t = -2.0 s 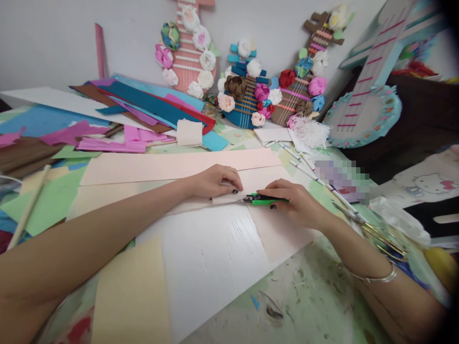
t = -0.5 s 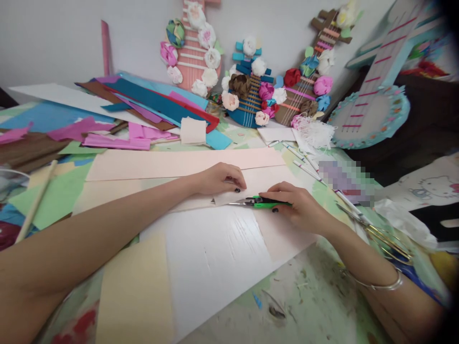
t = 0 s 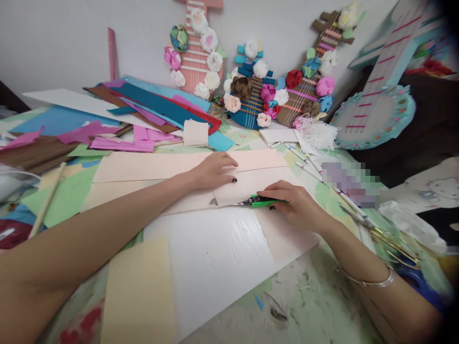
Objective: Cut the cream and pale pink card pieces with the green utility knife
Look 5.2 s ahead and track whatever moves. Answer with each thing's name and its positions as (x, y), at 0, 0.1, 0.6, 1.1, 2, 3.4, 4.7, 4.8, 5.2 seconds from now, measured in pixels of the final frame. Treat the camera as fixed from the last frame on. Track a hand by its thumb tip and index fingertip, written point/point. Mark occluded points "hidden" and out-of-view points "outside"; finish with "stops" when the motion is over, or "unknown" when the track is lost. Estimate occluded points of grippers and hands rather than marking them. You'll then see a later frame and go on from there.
green utility knife: (259, 202) (258, 202) (257, 202) (258, 202) (258, 203) (255, 205) (254, 207) stops
left hand: (236, 179)/(240, 170) (235, 179)/(239, 171) (232, 172)/(235, 171) stops
right hand: (278, 202)/(255, 194) (277, 202)/(254, 195) (277, 202)/(254, 196) (275, 201)/(253, 196) (279, 203)/(256, 197) (279, 207)/(255, 199) (275, 209)/(252, 202) stops

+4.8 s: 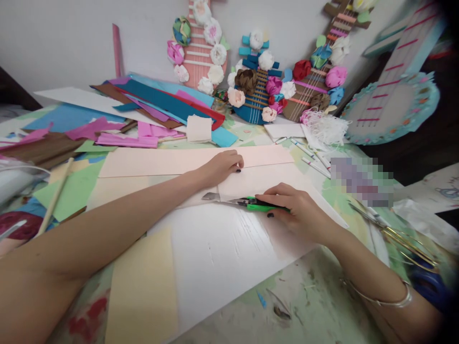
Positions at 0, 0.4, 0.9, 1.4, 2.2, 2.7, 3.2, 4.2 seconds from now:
green utility knife: (254, 204) (255, 204) (256, 205) (260, 219) (255, 228) (256, 229) (255, 229) (306, 177)
small pale pink cut piece: (231, 186) (232, 186) (232, 186) (234, 184) (198, 121) (200, 128) (202, 125) (193, 117)
stack of small pale paper rectangles: (199, 129) (199, 129) (199, 129) (199, 129) (199, 129) (199, 129) (204, 128) (195, 120)
left hand: (236, 166)/(241, 170) (236, 166)/(241, 170) (237, 166)/(242, 170) (236, 166)/(241, 168) (203, 100)/(201, 99) (200, 116)/(199, 108) (205, 142)/(206, 134) (187, 120)/(187, 113)
right hand: (277, 207)/(254, 198) (278, 208)/(254, 199) (280, 209)/(255, 200) (286, 218)/(259, 211) (285, 231)/(255, 226) (283, 233)/(253, 226) (285, 231)/(255, 228) (312, 188)/(299, 167)

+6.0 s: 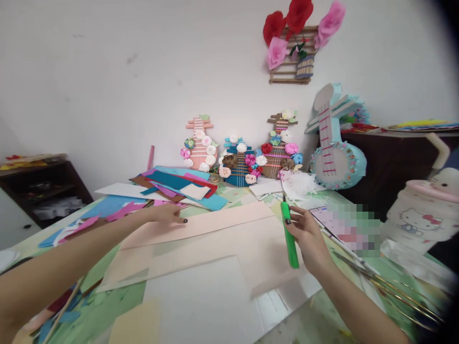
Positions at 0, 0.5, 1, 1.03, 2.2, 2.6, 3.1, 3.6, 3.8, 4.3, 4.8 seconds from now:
green utility knife: (288, 226) (292, 222) (282, 241) (280, 244) (278, 251) (282, 249) (291, 242) (289, 244) stops
large pale pink paper sheet: (212, 235) (207, 227) (196, 228) (197, 227) (193, 232) (198, 228) (192, 226) (192, 226) (192, 226) (192, 226) (197, 226)
cream yellow rectangular card: (138, 326) (138, 326) (138, 326) (138, 326) outside (185, 298) (237, 268) (237, 269) (234, 262) (238, 266) (243, 264)
left hand: (184, 217)/(179, 216) (174, 211)/(169, 210) unknown
right hand: (284, 221)/(289, 209) (287, 219)/(292, 212) (272, 249)/(269, 240) (271, 253)/(268, 244) (275, 272)/(266, 253) (283, 269)/(271, 249) (282, 260)/(283, 243) (282, 260)/(282, 255) (282, 262)/(282, 257) (282, 264)/(282, 256) (276, 253)/(282, 243)

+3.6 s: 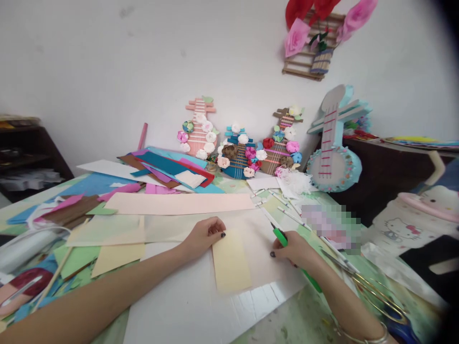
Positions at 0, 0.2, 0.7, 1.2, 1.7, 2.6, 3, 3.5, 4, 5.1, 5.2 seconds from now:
green utility knife: (284, 241) (281, 241) (281, 242) (282, 240) (281, 240) (286, 231) stops
left hand: (225, 234)/(223, 234) (223, 230)/(221, 229) (221, 241)/(224, 235) (206, 300)/(212, 286) (205, 315)/(220, 288) (232, 309)/(242, 278) (245, 336)/(250, 276) (244, 333)/(248, 277) (232, 324)/(245, 273) (232, 324)/(246, 279) (232, 323)/(246, 279)
right hand: (275, 255)/(275, 251) (275, 257)/(275, 252) (275, 259)/(276, 252) (271, 249)/(276, 239) (267, 246)/(272, 244) (275, 238)/(277, 237) (276, 240)/(278, 238) stops

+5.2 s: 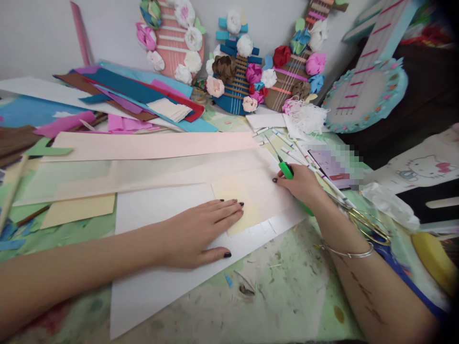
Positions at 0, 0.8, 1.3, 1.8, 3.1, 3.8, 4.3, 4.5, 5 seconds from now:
green utility knife: (288, 172) (288, 173) (287, 172) (287, 173) (289, 185) (287, 188) (280, 190) (280, 191) (278, 193)
left hand: (228, 252)/(242, 216) (231, 253)/(244, 215) (231, 254)/(245, 215) (233, 247)/(247, 215) (241, 252)/(254, 214) stops
right hand: (278, 181)/(279, 177) (277, 180)/(279, 178) (277, 180)/(278, 178) (277, 180)/(279, 178) (283, 153)/(279, 166) (275, 171)/(274, 168) (274, 186)/(269, 170) (277, 193)/(268, 172) (279, 201)/(269, 175)

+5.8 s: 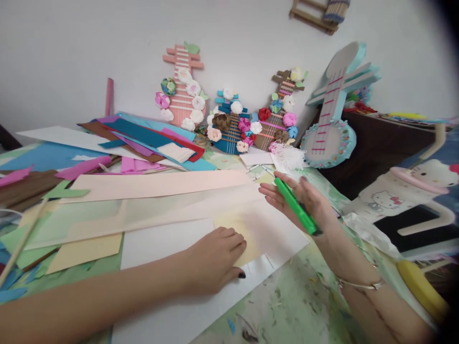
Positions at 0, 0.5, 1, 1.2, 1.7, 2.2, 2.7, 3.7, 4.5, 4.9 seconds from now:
green utility knife: (296, 205) (299, 219) (260, 258) (260, 259) (279, 243) (302, 212) (290, 216) (288, 230) (293, 231) (297, 228)
left hand: (244, 272)/(247, 253) (240, 267)/(243, 255) (240, 264)/(240, 256) (241, 263)/(239, 256) (240, 264)/(247, 237) (240, 263)/(247, 234) (233, 238)/(244, 230) (223, 249)/(241, 227) stops
right hand: (296, 182)/(277, 176) (253, 209)/(256, 199) (243, 226)/(247, 223) (243, 227)/(247, 223) (247, 218)/(256, 215) (260, 201)/(254, 194) (251, 206)/(249, 199) (251, 217)/(252, 215) (253, 224)/(257, 222) (254, 224)/(258, 223)

